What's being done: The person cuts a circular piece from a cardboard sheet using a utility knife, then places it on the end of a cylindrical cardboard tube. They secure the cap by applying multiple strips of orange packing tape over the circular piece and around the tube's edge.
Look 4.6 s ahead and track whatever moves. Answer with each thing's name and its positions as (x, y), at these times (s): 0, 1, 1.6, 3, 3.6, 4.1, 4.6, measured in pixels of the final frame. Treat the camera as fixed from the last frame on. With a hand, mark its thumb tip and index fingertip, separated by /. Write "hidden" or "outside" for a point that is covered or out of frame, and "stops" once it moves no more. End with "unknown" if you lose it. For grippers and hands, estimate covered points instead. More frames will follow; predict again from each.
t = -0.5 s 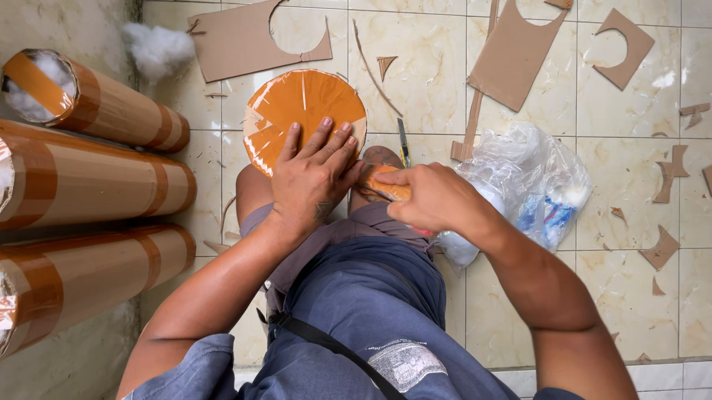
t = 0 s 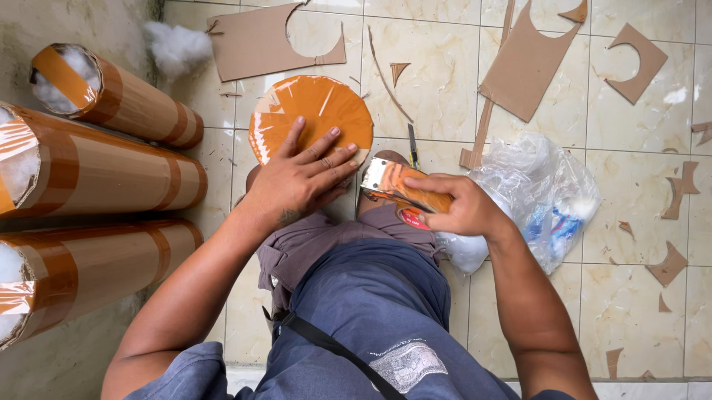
orange packing tape dispenser: (405, 189) (367, 225) (394, 203) (383, 193) (382, 191) (389, 193) (405, 206)
left hand: (341, 188)/(353, 164) (320, 180)/(325, 180) (249, 59)/(251, 70) (253, 67)/(300, 67) (349, 197)/(355, 133) (366, 164)/(355, 140) (348, 197)/(343, 170)
right hand: (422, 218)/(404, 180) (391, 254)/(371, 232) (405, 234)/(397, 198) (387, 218)/(384, 191) (379, 214)/(380, 186) (400, 215)/(385, 181) (420, 240)/(411, 206)

